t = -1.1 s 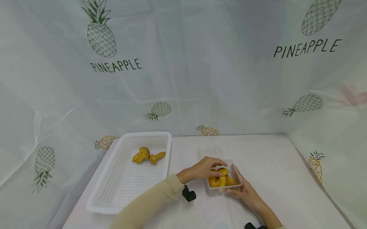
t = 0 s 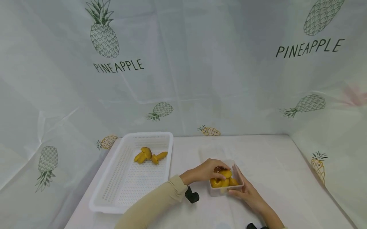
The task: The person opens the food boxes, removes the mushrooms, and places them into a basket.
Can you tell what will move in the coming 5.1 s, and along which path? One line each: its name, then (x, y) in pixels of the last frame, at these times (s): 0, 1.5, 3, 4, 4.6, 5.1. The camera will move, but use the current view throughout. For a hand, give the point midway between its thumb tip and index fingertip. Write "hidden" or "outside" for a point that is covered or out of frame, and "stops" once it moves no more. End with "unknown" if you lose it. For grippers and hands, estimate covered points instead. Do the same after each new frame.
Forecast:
yellow mushroom with long stem: (225, 177) (200, 151) (160, 168) (161, 173) (161, 169) (161, 169)
left hand: (231, 177) (200, 145) (161, 163) (161, 166) (167, 155) (192, 161)

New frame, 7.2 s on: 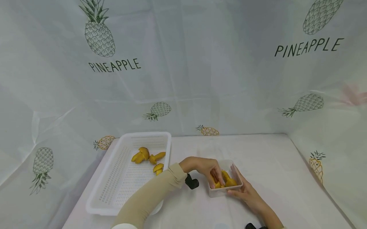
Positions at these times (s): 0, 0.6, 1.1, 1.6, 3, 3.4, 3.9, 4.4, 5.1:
short yellow mushroom with round cap: (217, 183) (217, 182) (220, 182) (220, 171) (154, 157) (146, 162) (141, 168) (139, 171) (138, 179)
left hand: (221, 190) (220, 190) (224, 183) (224, 171) (155, 154) (147, 162) (143, 167) (143, 169) (146, 162)

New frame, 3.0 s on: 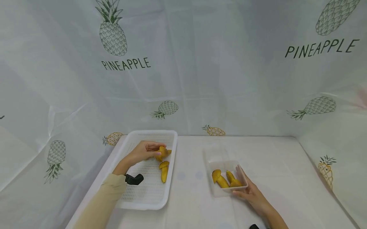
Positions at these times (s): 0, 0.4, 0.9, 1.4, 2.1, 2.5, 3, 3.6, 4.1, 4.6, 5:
short yellow mushroom with round cap: (162, 153) (154, 158) (148, 163) (147, 166) (146, 174) stops
left hand: (162, 151) (153, 159) (149, 163) (150, 165) (153, 158) (165, 154) (188, 156) (223, 169) (237, 181) (241, 190) (241, 190)

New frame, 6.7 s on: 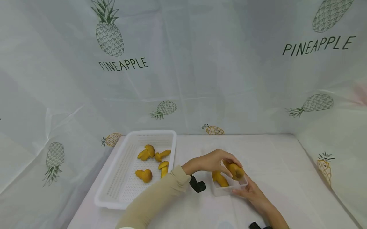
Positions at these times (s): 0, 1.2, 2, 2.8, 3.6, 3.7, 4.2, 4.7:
yellow mushroom with brownish cap: (235, 170) (174, 159) (157, 170) (156, 181) (157, 189) (157, 189) (153, 186) (153, 186)
left hand: (239, 176) (178, 161) (159, 173) (157, 185) (159, 188) (159, 188) (162, 173) (188, 168)

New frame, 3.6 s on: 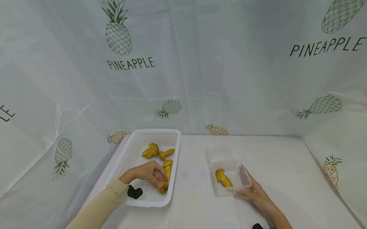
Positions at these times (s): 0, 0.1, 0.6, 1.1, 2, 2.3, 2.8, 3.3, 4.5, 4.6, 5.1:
yellow mushroom with thick curved stem: (223, 178) (223, 178) (223, 178) (223, 178) (223, 178) (223, 178) (226, 181) (226, 181) (233, 178) (233, 175) (224, 166)
left hand: (163, 186) (163, 186) (166, 171) (192, 167) (227, 176) (231, 182) (233, 188) (232, 190) (241, 185) (242, 183) (233, 171)

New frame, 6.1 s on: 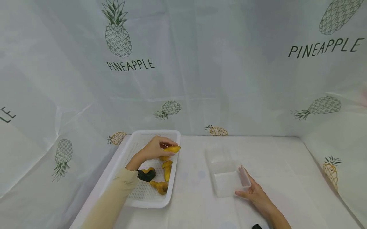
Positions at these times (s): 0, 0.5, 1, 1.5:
yellow mushroom with thick curved stem: (170, 150) (155, 153) (151, 157) (150, 163)
left hand: (176, 152) (160, 154) (155, 158) (154, 164)

